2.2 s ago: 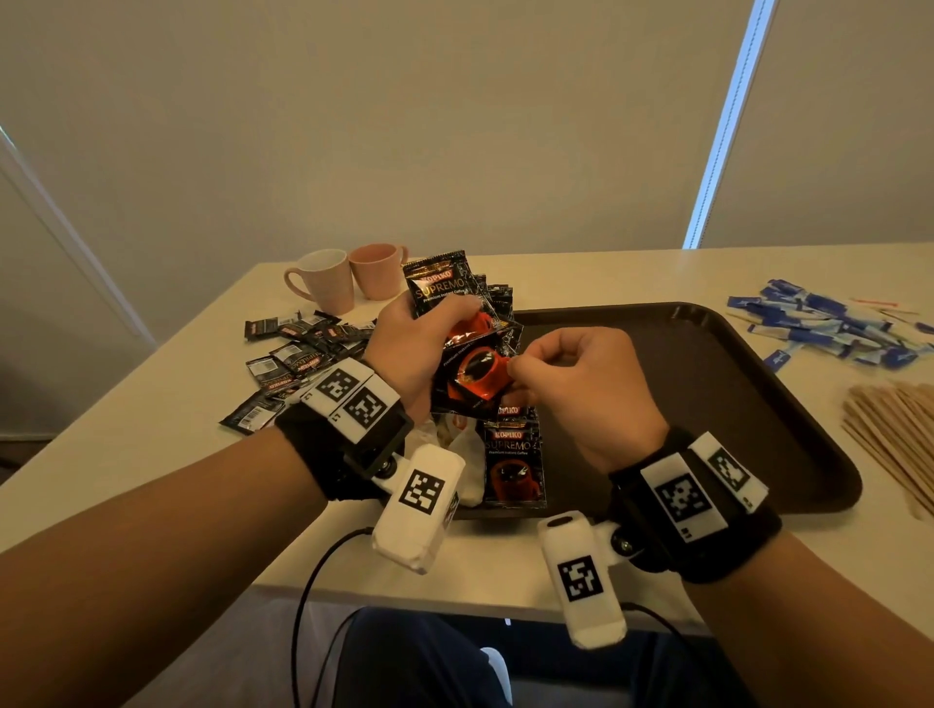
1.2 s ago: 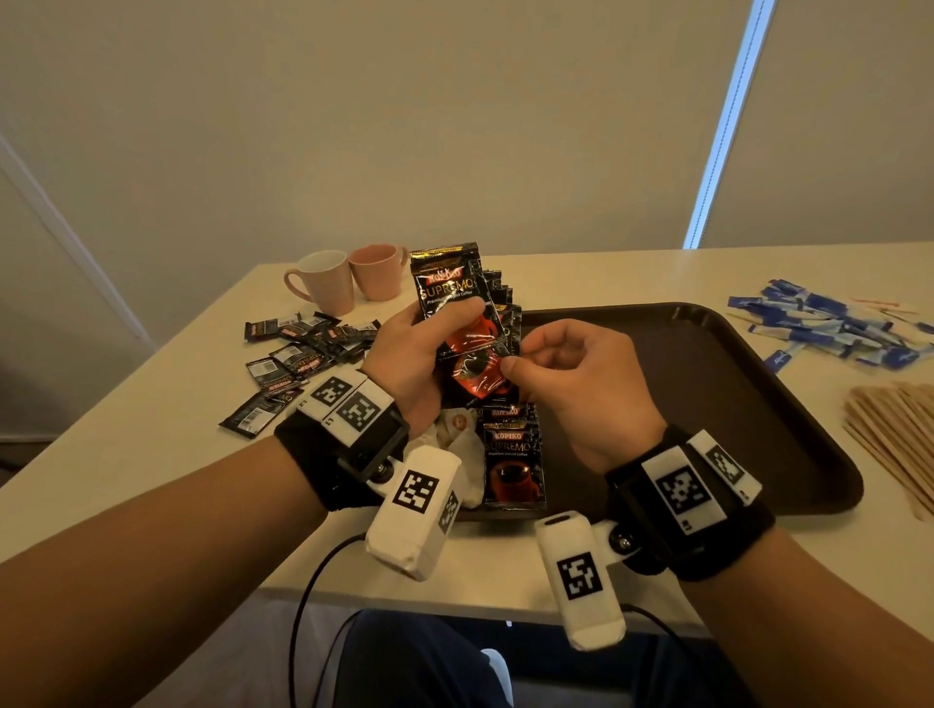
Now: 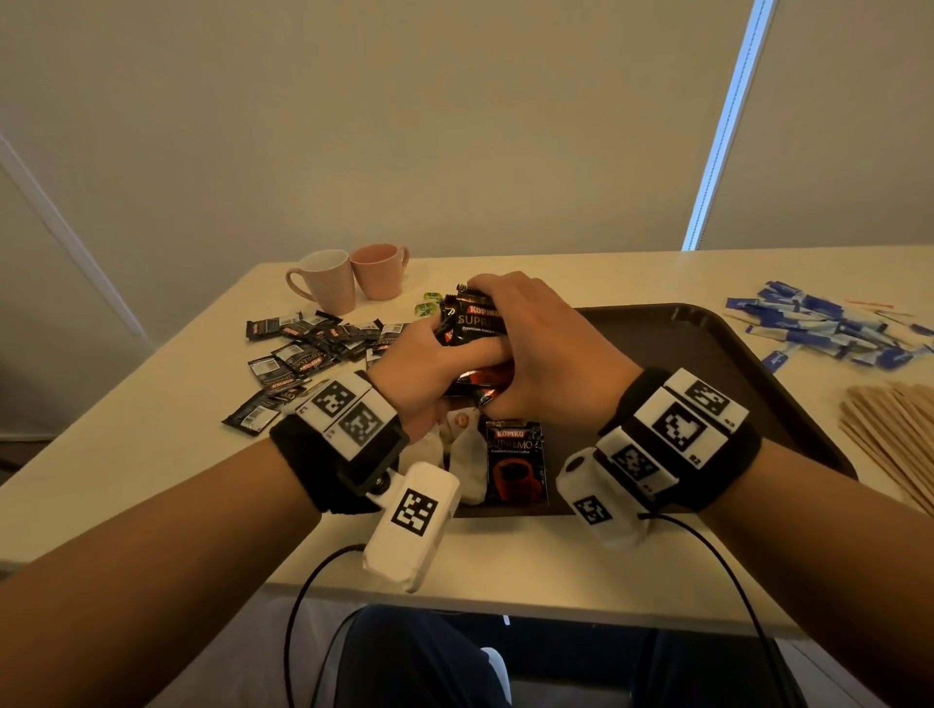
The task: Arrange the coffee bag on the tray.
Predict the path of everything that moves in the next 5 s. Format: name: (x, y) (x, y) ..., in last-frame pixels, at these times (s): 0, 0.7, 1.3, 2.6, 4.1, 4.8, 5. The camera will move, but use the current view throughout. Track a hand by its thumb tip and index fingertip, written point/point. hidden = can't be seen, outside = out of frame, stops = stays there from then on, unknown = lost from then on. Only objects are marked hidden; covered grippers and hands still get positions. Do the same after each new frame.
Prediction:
stack of black coffee sachets: (471, 336) (467, 324) (453, 287) (414, 303) stops
black coffee sachet: hidden hidden (483, 281) (536, 313) (526, 289) stops
left hand: (515, 351)/(510, 326) (495, 332)/(506, 302) (480, 276)/(486, 273) (431, 296)/(453, 287) (434, 301)/(444, 280) (436, 302)/(448, 280) (444, 302)/(462, 281)
right hand: (477, 407)/(469, 283) (468, 389)/(466, 269) (489, 288)/(497, 287) (538, 313)/(552, 312) (548, 327)/(559, 328) (540, 291)/(563, 306) (474, 269)/(490, 297)

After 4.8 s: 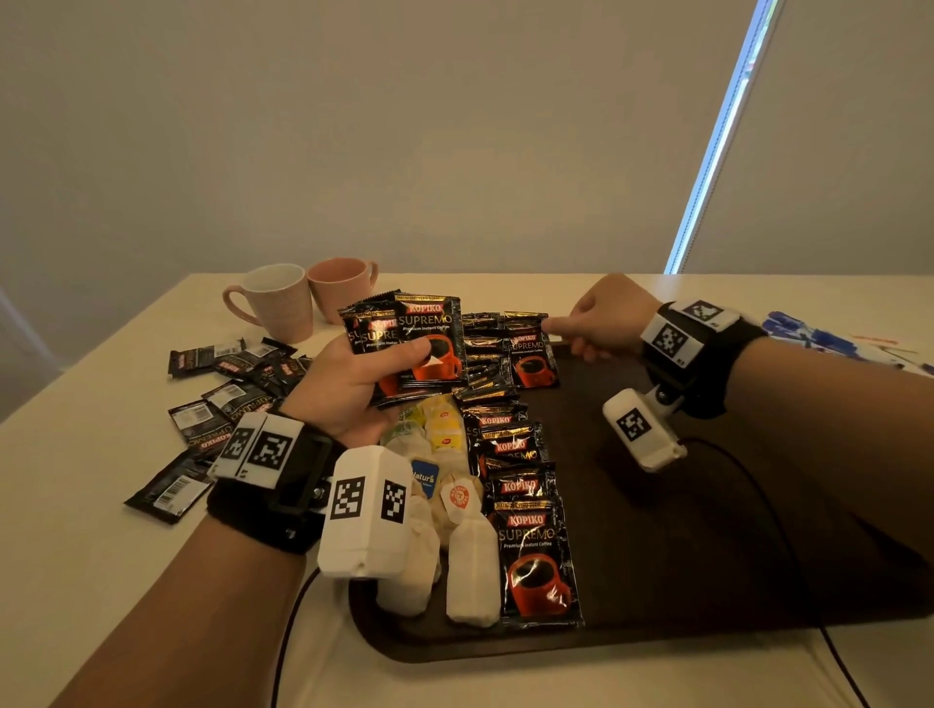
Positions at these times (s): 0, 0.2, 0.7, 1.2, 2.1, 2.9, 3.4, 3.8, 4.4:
stack of black coffee sachets: (397, 346) (395, 344) (400, 346) (399, 350) (400, 350) (413, 348) (422, 345) (420, 357) (419, 346)
black coffee sachet: (430, 339) (448, 337) (554, 303) (533, 367) (538, 383) hidden hidden hidden hidden
black coffee sachet: hidden hidden hidden hidden (450, 352) (533, 372) (536, 386) (536, 386) hidden
black coffee sachet: hidden hidden hidden hidden hidden hidden hidden (466, 347) (540, 391)
left hand: (427, 346)/(440, 316) (438, 347)/(459, 318) (421, 348)/(440, 322) (422, 348)/(439, 321) (435, 330)/(461, 326) (431, 350)/(444, 318) (433, 345)/(440, 324) (429, 349)/(451, 327) (421, 348)/(441, 314)
right hand: (541, 323)/(568, 341) (477, 305)/(491, 336) (564, 315)/(567, 315) (541, 368)/(560, 374) (465, 361)/(480, 362) (539, 377)/(556, 381) (526, 317)/(550, 346) (486, 343)/(493, 346) (553, 386)/(563, 390)

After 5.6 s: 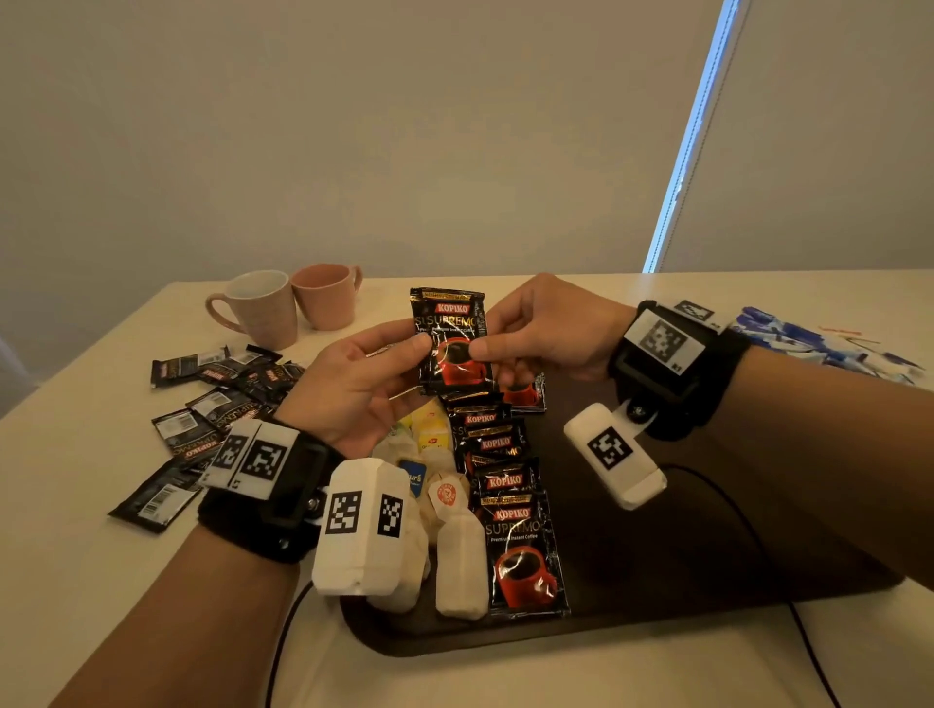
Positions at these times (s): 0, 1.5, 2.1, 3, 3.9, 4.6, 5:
stack of black coffee sachets: (445, 339) (438, 334) (543, 344) (535, 411) stops
black coffee sachet: (457, 343) (523, 390) (523, 390) hidden hidden hidden hidden
small bunch of black coffee sachets: hidden hidden hidden hidden hidden (272, 400) (259, 361)
left hand: (424, 337)/(435, 322) (418, 340)/(431, 322) (423, 333)/(434, 328) (417, 335)/(431, 329) (310, 445)/(294, 355) (284, 400)/(292, 371) (272, 331)/(271, 318)
right hand: (470, 352)/(481, 359) (531, 353)/(559, 371) (550, 343)/(563, 352) (541, 359)/(566, 387) (422, 428)/(424, 470) (441, 392)/(437, 434) (449, 381)/(447, 421)

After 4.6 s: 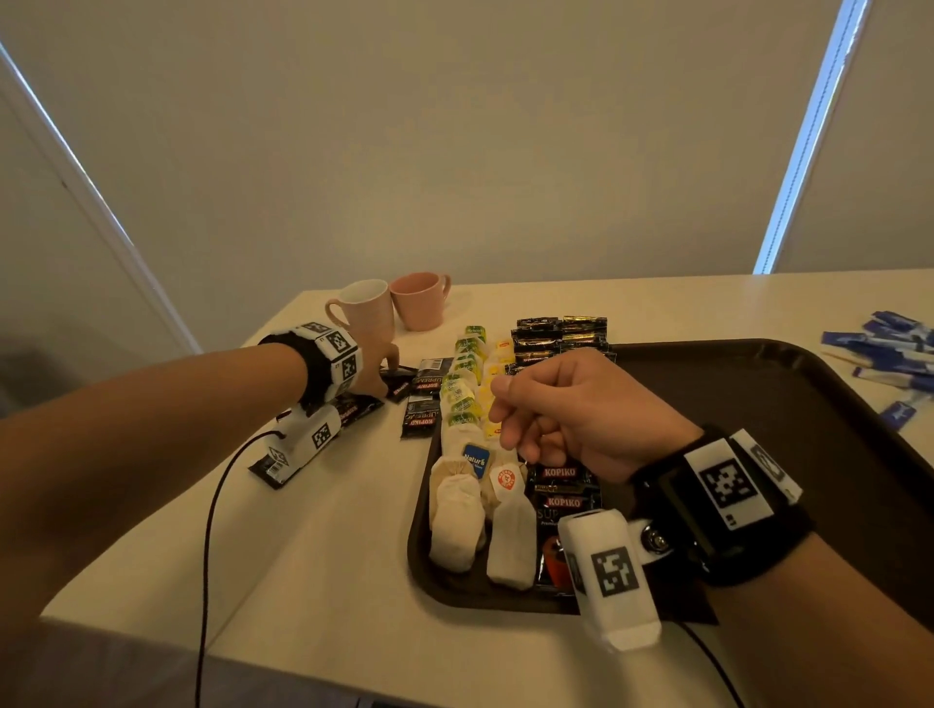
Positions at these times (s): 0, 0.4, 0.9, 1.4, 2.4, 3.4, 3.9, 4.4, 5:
small bunch of black coffee sachets: (371, 388) (362, 355) (471, 333) (535, 346) (565, 338) (606, 424) (598, 412) (603, 422) (603, 422)
small bunch of black coffee sachets: (425, 397) (425, 397) (425, 397) (425, 397) (425, 397) (425, 397) (425, 397) (429, 392) (426, 370)
left hand: (380, 389)/(388, 365) (372, 330)/(373, 320) (479, 321)/(477, 319) (505, 317)/(505, 337) (546, 339)/(567, 321) (462, 350)/(474, 342) (427, 374)/(434, 361) (424, 443)/(433, 343) (422, 374)/(435, 362)
right hand: (494, 382)/(492, 418) (503, 373)/(502, 409) (528, 338)/(539, 318) (567, 338)/(577, 330) (581, 348)/(585, 340) (607, 424)/(629, 428) (609, 411)/(620, 416) (628, 398)/(640, 407) (612, 394)/(623, 409)

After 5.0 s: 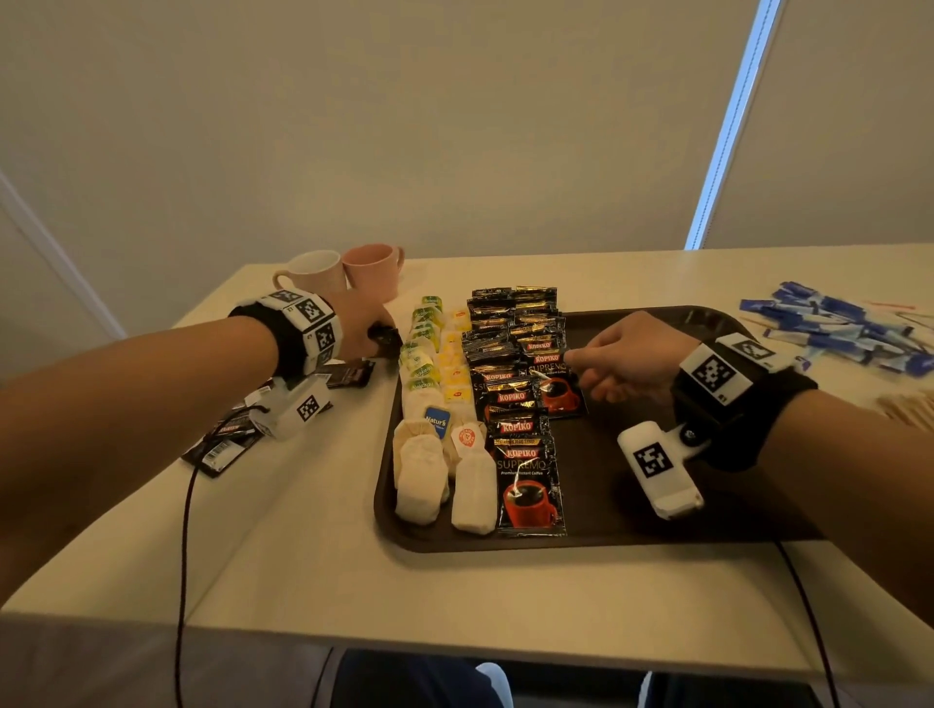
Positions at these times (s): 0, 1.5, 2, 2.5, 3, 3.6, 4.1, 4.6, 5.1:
small bunch of black coffee sachets: (384, 340) (607, 350) (573, 403) (569, 420) stops
black coffee sachet: hidden hidden hidden hidden hidden hidden hidden (477, 353) (576, 335)
small bunch of black coffee sachets: hidden hidden hidden (267, 412) (270, 416) (278, 363) (284, 302) (459, 286) (452, 301)
black coffee sachet: hidden hidden hidden (334, 379) (334, 379) (320, 355) (334, 378) hidden hidden
black coffee sachet: hidden hidden hidden (293, 411) (294, 414) (249, 407) (313, 428) hidden hidden
left hand: (380, 344)/(392, 333) (477, 326)/(482, 313) (406, 341)/(416, 332) (267, 457)/(275, 366) (284, 437)/(303, 383) (277, 366)/(297, 363) (285, 295)/(325, 281) (470, 314)/(505, 280) (479, 330)/(471, 294)
right hand: (563, 356)/(573, 370) (605, 358)/(611, 354) (570, 404)/(586, 394) (536, 363)/(557, 380) (405, 413)/(431, 435) (418, 414)/(442, 434) (433, 357)/(447, 373) (477, 363)/(478, 333) (571, 351)/(575, 309)

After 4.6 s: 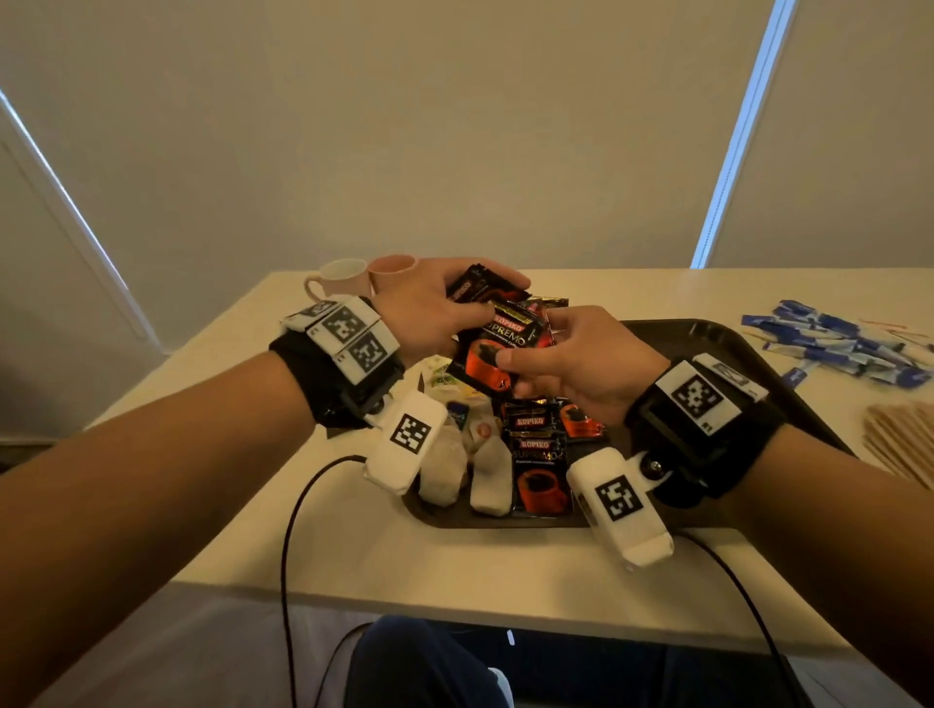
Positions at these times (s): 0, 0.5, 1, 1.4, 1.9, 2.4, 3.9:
black coffee sachet: (499, 347) (587, 336) (588, 422) (577, 415) (589, 424) (589, 424) hidden
black coffee sachet: hidden (502, 346) (486, 348) (489, 350) (544, 380) (613, 378) (589, 437)
small bunch of black coffee sachets: (483, 289) (475, 303) (461, 304) (465, 303) (512, 317) (498, 329) (567, 376)
left hand: (492, 314)/(524, 285) (499, 330)/(492, 297) (480, 329)/(475, 298) (486, 335)/(480, 304) (537, 343)/(537, 330) (497, 342)/(507, 326) (553, 370)/(545, 342)
right hand: (498, 357)/(498, 332) (581, 351)/(586, 314) (591, 429)/(584, 382) (580, 414)/(587, 381) (543, 374)/(543, 344) (618, 372)/(616, 367) (586, 385)/(597, 383)

